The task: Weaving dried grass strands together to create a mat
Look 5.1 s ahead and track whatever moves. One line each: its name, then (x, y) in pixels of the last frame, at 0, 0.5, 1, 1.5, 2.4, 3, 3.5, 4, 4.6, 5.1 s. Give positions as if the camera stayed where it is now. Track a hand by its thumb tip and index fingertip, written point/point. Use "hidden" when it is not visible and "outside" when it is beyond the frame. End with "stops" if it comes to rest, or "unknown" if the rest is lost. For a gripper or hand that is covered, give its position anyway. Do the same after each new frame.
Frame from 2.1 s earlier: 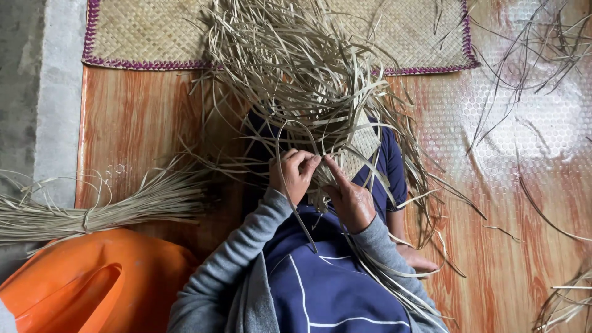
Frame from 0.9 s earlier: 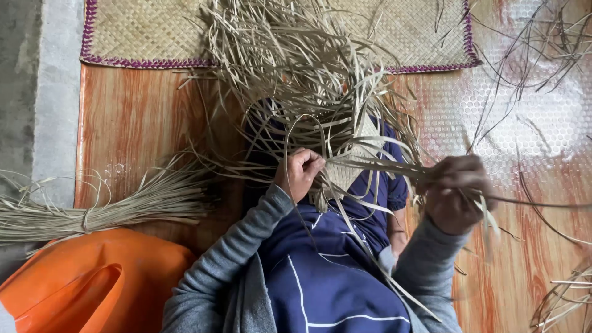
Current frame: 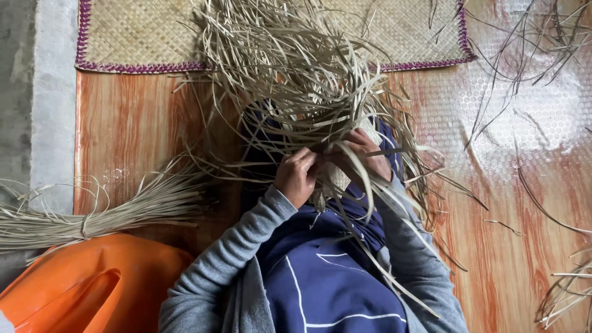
left hand: (320, 166)/(321, 165) (321, 160)/(323, 161) (322, 162)/(326, 160) (325, 158)/(326, 159) (328, 157)/(330, 157) (330, 158)/(335, 154) (335, 152)/(337, 154) (334, 160)/(337, 153) (343, 152)/(336, 156) (341, 151)/(328, 163)
right hand: (342, 152)/(340, 147) (331, 173)/(327, 171) (335, 155)/(336, 154) (340, 170)/(337, 168) (337, 177)/(339, 172) (349, 157)/(353, 153) (346, 173)/(352, 176) (351, 138)/(359, 135) (359, 186)/(356, 161) (567, 294)/(571, 302)

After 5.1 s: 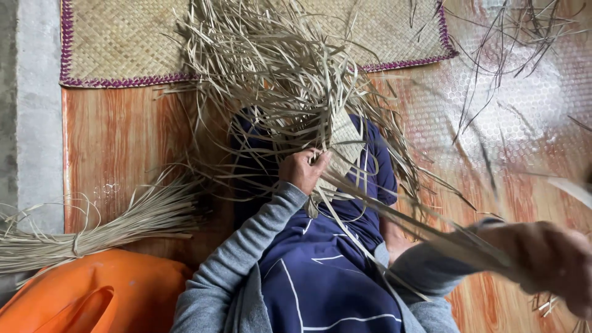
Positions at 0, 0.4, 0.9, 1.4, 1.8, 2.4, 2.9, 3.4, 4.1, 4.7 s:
left hand: (329, 153)/(318, 166) (328, 160)/(320, 169) (326, 162)/(318, 167) (330, 154)/(323, 162) (322, 132)/(317, 140) (195, 177)/(201, 163) (307, 166)/(297, 164) (308, 165)/(304, 168) (312, 167)/(308, 174) (309, 168)/(312, 169)
right hand: (552, 281)/(557, 289) (332, 168)/(333, 154) (331, 178)/(337, 171) (383, 176)/(392, 146) (315, 198)/(319, 156) (325, 187)/(319, 156) (321, 190)/(316, 157) (354, 162)/(351, 153) (502, 178)/(491, 166) (330, 160)/(330, 151)

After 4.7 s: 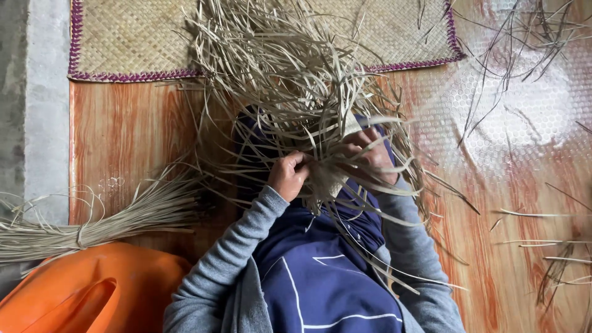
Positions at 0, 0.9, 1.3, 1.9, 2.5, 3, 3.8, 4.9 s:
left hand: (313, 164)/(316, 165) (318, 164)/(322, 162) (317, 159)/(323, 156) (321, 160)/(322, 156) (327, 161)/(327, 156) (324, 153)/(329, 147) (333, 156)/(334, 152) (330, 152)/(328, 154)
right hand: (334, 156)/(334, 148) (335, 157)/(330, 158) (333, 160)/(330, 156) (337, 150)/(335, 145) (334, 154)/(333, 148) (362, 142)/(365, 142) (370, 181)/(351, 144) (505, 249)/(481, 226)

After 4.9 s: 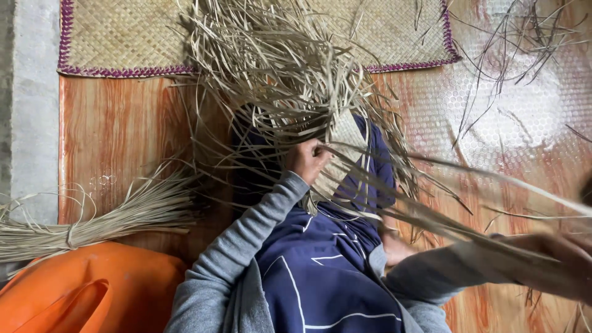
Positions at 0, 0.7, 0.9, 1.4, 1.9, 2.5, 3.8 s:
left hand: (331, 151)/(328, 154) (322, 159)/(323, 158) (335, 161)/(334, 154) (337, 147)/(330, 155) (317, 165)/(318, 152) (221, 170)/(222, 148) (310, 167)/(316, 164)
right hand: (502, 250)/(480, 227) (337, 158)/(336, 149) (335, 172)/(345, 161) (377, 193)/(396, 145) (317, 186)/(324, 160) (322, 183)/(317, 151) (326, 170)/(323, 159)

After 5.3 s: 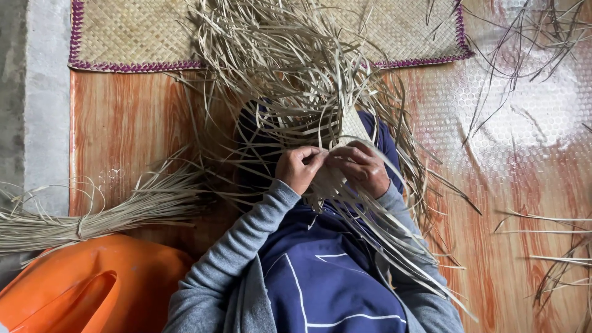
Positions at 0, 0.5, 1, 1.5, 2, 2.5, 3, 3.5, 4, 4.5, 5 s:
left hand: (325, 153)/(326, 154) (326, 151)/(329, 149) (330, 153)/(327, 155) (333, 144)/(331, 148) (336, 148)/(334, 148) (332, 146)/(331, 149) (335, 141)/(323, 154) (327, 129)/(323, 126) (309, 117)/(305, 132) (244, 78)/(246, 85) (272, 128)/(284, 137)
right hand: (334, 162)/(327, 162) (338, 149)/(339, 148) (341, 143)/(339, 141) (346, 154)/(347, 160) (342, 140)/(345, 137) (344, 156)/(347, 151) (550, 309)/(545, 280) (329, 196)/(330, 184) (368, 218)/(371, 209) (450, 260)/(455, 262) (543, 242)/(574, 260)

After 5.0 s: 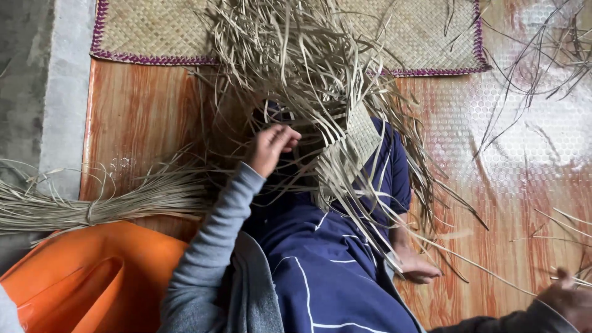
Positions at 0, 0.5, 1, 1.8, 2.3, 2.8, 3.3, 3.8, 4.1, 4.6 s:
left hand: (287, 128)/(297, 137) (332, 153)/(332, 155) (296, 129)/(290, 131) (327, 157)/(327, 154) (329, 152)/(327, 155) (330, 161)/(331, 160) (336, 162)/(333, 162) (330, 162)/(328, 159) (332, 158)/(326, 164) (320, 188)/(311, 189)
right hand: (551, 262)/(583, 283) (334, 200)/(354, 166) (360, 190)/(375, 164) (335, 173)/(342, 165) (333, 174)/(346, 170) (357, 157)/(361, 153) (333, 158)/(333, 151) (318, 198)/(323, 198) (315, 328)/(302, 318) (336, 156)/(340, 151)

